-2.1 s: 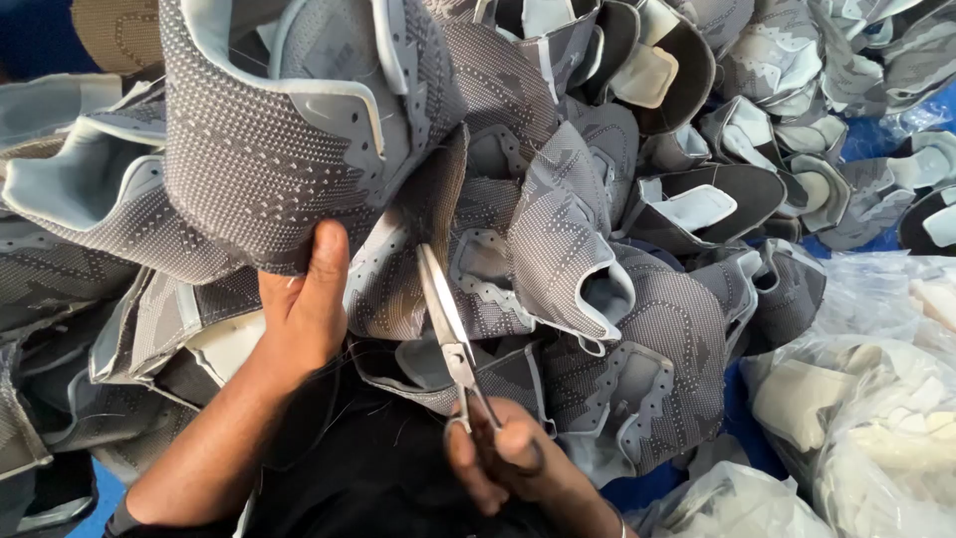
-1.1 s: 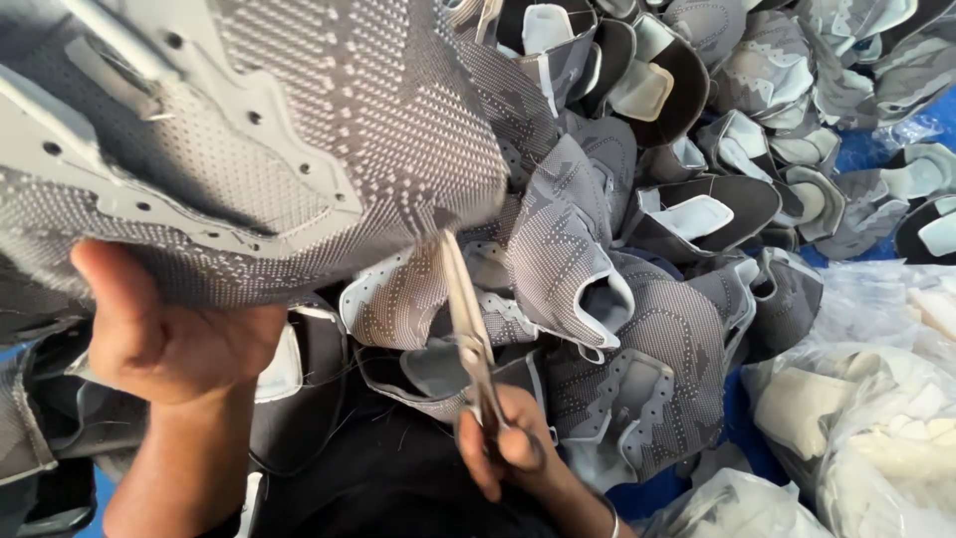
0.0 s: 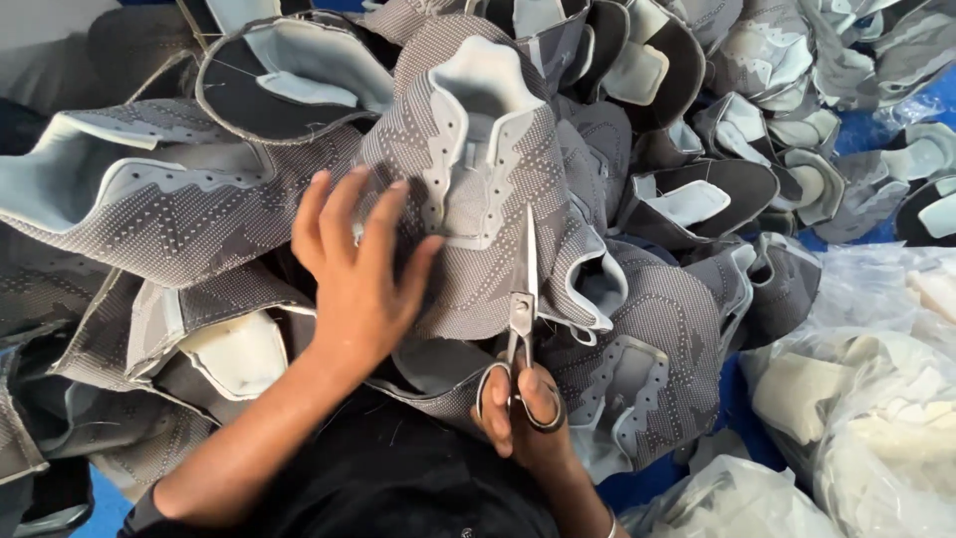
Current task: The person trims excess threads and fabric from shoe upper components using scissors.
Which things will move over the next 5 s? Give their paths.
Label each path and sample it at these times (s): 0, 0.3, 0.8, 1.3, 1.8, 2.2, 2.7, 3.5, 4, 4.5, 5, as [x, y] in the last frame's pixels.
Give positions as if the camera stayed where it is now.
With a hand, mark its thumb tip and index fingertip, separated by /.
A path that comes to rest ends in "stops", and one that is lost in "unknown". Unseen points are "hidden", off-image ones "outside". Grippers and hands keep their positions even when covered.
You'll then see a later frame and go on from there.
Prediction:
metal scissors: [521, 314] [528, 317] [520, 320] [500, 355] [515, 351] [516, 350] [495, 354] [495, 349] [491, 343] [470, 362] [491, 342]
gray knit shoe upper: [466, 194] [461, 200] [452, 203] [452, 203] [452, 203] [445, 199] [449, 201] [449, 201] [449, 210] [448, 217] [454, 206]
left hand: [432, 239]/[398, 187] [499, 270]/[457, 200] [459, 253]/[451, 245] [436, 241]/[436, 237] [416, 238]/[415, 224] [447, 272]/[473, 248] [385, 230]/[381, 217] [352, 217]/[357, 217] [420, 279]/[417, 258] [421, 274]/[414, 258] [368, 263]/[346, 251]
right hand: [538, 373]/[502, 398] [532, 373]/[502, 398] [525, 376]/[501, 399] [559, 398]/[512, 436] [560, 420]/[515, 432] [562, 417]/[513, 433] [539, 422]/[496, 436] [540, 416]/[494, 431] [532, 417]/[490, 424] [524, 420]/[478, 438] [538, 410]/[495, 424]

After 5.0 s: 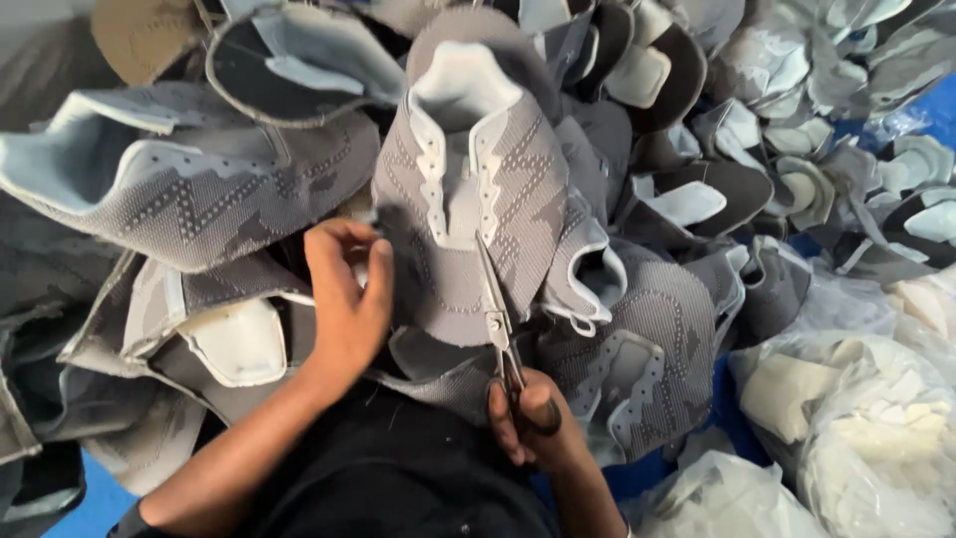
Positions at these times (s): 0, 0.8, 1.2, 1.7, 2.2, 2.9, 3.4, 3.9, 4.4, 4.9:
metal scissors: [499, 329] [536, 343] [522, 348] [497, 349] [490, 343] [472, 328] [482, 338] [503, 338] [479, 312] [471, 301]
gray knit shoe upper: [468, 194] [439, 120] [454, 210] [450, 214] [450, 218] [450, 202] [442, 207] [442, 210] stops
left hand: [382, 247]/[360, 234] [396, 173]/[384, 119] [483, 348]/[501, 284] [452, 278]/[442, 244] [423, 278]/[434, 263] [407, 260]/[419, 248] [422, 219]/[400, 164] [444, 218]/[445, 185] [424, 206]/[421, 203] [429, 213]/[424, 209]
right hand: [545, 394]/[499, 411] [567, 417]/[511, 411] [548, 419]/[503, 419] [557, 403]/[504, 431] [534, 393]/[505, 426] [532, 362]/[492, 410] [533, 389]/[494, 421] [543, 408]/[504, 420] [523, 378]/[490, 395] [506, 361]/[483, 384]

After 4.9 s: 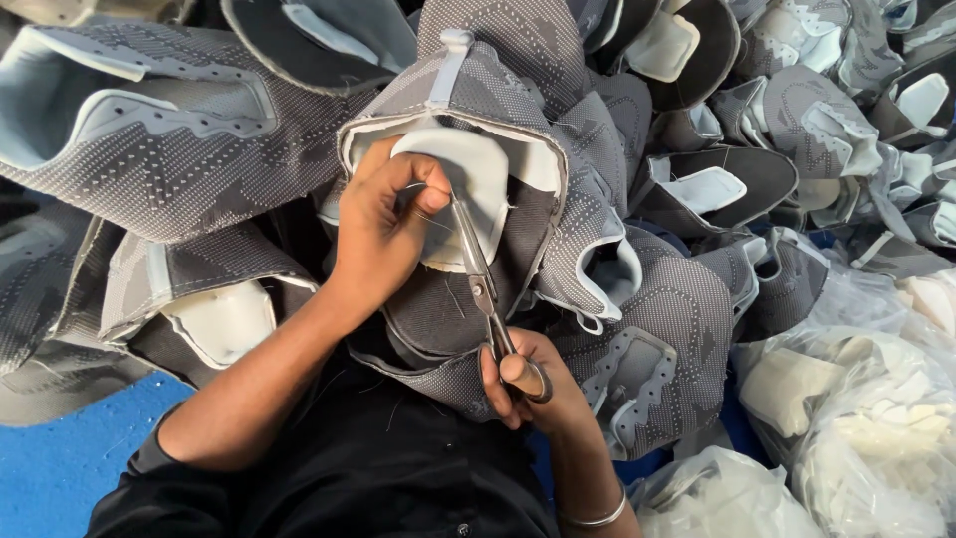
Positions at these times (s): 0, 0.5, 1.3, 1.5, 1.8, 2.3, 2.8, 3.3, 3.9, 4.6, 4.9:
metal scissors: [482, 291] [490, 306] [496, 303] [483, 295] [475, 287] [477, 292] [497, 320] [545, 307] [523, 299] [550, 302] [554, 303]
left hand: [444, 195]/[439, 190] [435, 200]/[446, 176] [425, 195]/[436, 186] [425, 184]/[414, 181] [432, 193]/[421, 188] [432, 207]/[420, 202] [410, 264]/[351, 215] [372, 332]/[427, 272] [374, 230]/[379, 234] [362, 291]/[433, 232] [358, 249]/[400, 197]
right hand: [517, 359]/[490, 377] [532, 379]/[490, 387] [537, 372]/[495, 384] [524, 364]/[488, 380] [512, 355]/[482, 373] [519, 362]/[485, 377] [539, 394]/[502, 399] [607, 366]/[542, 387] [564, 361]/[515, 378] [581, 366]/[528, 377] [582, 368]/[519, 345]

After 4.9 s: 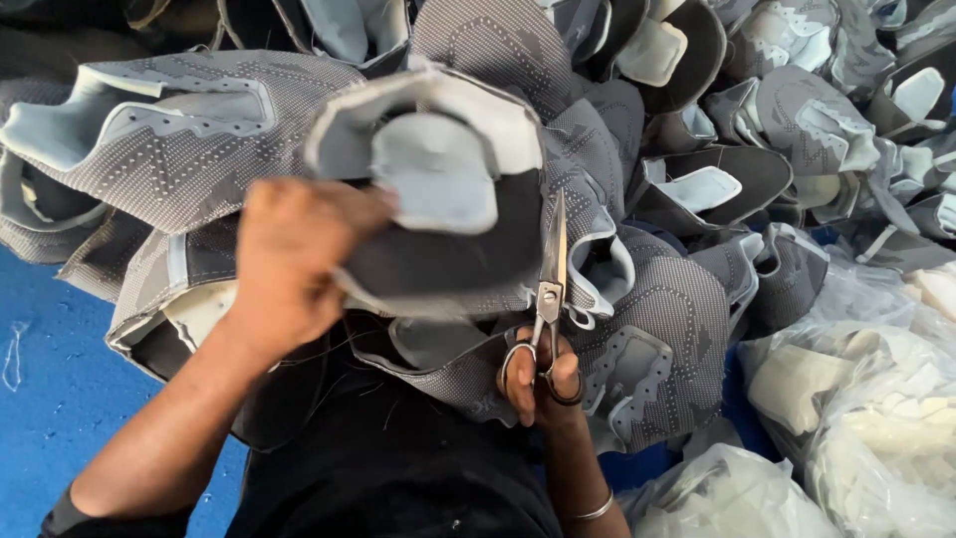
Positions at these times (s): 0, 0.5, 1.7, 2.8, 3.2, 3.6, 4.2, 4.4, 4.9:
metal scissors: [548, 300] [547, 296] [550, 298] [546, 294] [539, 295] [534, 285] [489, 318] [483, 315] [490, 321]
gray knit shoe upper: [426, 187] [371, 129] [422, 161] [412, 209] [417, 140] [420, 141] [416, 140] [418, 135] [422, 131]
left hand: [351, 251]/[388, 200] [249, 134]/[282, 92] [407, 250]/[442, 228] [415, 237]/[339, 172] [416, 204]/[439, 187] [429, 213]/[438, 188] [453, 224]/[451, 214] [447, 214]/[444, 211] [443, 213]/[435, 213]
right hand: [577, 363]/[516, 342] [573, 358]/[522, 364] [563, 355]/[517, 341] [548, 350]/[516, 367] [541, 352]/[510, 367] [533, 340]/[509, 361] [543, 387]/[488, 403] [540, 381]/[487, 397] [548, 388]/[485, 399]

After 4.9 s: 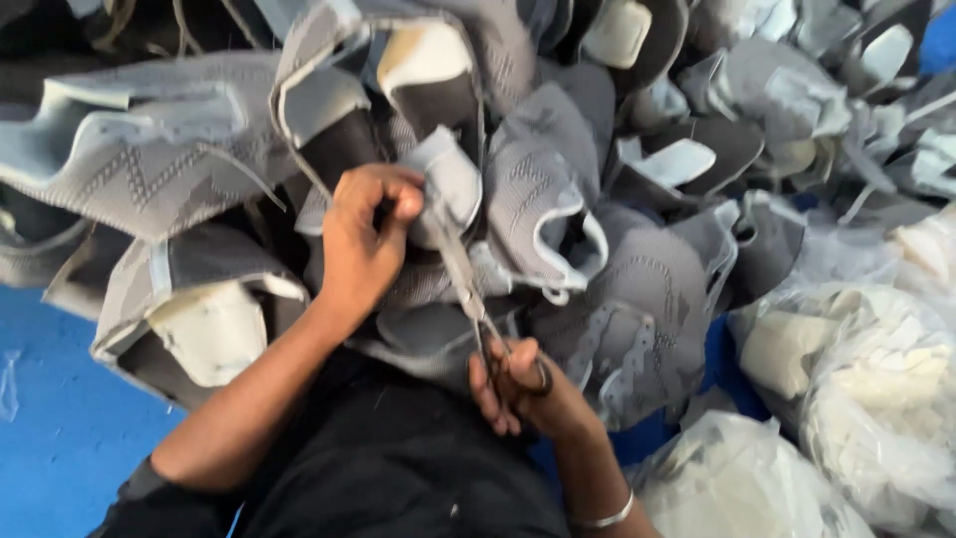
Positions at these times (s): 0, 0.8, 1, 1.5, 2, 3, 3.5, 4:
metal scissors: [472, 303] [475, 312] [477, 300] [473, 283] [493, 296] [485, 274] [503, 274] [506, 275]
gray knit shoe upper: [382, 123] [373, 130] [373, 128] [373, 131] [374, 132] [386, 154] [395, 142] [383, 116]
left hand: [413, 202]/[405, 202] [421, 192]/[420, 179] [403, 198]/[404, 193] [393, 212]/[391, 213] [469, 271]/[410, 153] [415, 291]/[401, 202] [445, 301]/[342, 211] [360, 217]/[365, 200]
right hand: [532, 361]/[477, 382] [552, 364]/[487, 398] [553, 347]/[491, 386] [522, 341]/[482, 369] [551, 362]/[497, 380] [461, 333]/[513, 337] [477, 319]/[498, 327] [481, 321]/[497, 326]

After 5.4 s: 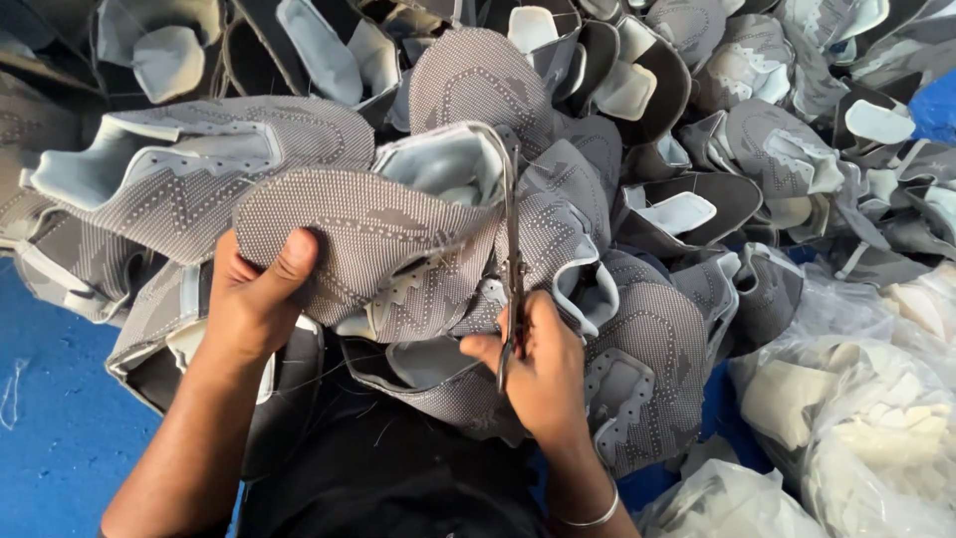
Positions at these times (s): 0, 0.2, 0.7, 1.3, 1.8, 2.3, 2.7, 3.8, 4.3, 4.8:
metal scissors: [512, 276] [539, 292] [467, 298] [475, 294] [464, 304] [466, 307] [485, 299] [509, 288] [491, 285] [508, 311]
gray knit shoe upper: [373, 224] [369, 215] [320, 147] [321, 167] [345, 188] [324, 187] [318, 163] [221, 124] hidden hidden
left hand: [300, 237]/[322, 209] [291, 224]/[314, 202] [285, 208]/[322, 160] [263, 195]/[324, 175] [302, 209]/[372, 187] [300, 220]/[366, 194] [261, 227]/[315, 166] [213, 213]/[238, 184] unknown
right hand: [462, 339]/[509, 331] [487, 336]/[512, 344] [439, 336]/[467, 343] [448, 340]/[476, 348] [427, 341]/[481, 332] [423, 347]/[482, 343] [453, 357]/[472, 354] [475, 334]/[483, 343] [465, 339]/[474, 355] [479, 352]/[483, 360]

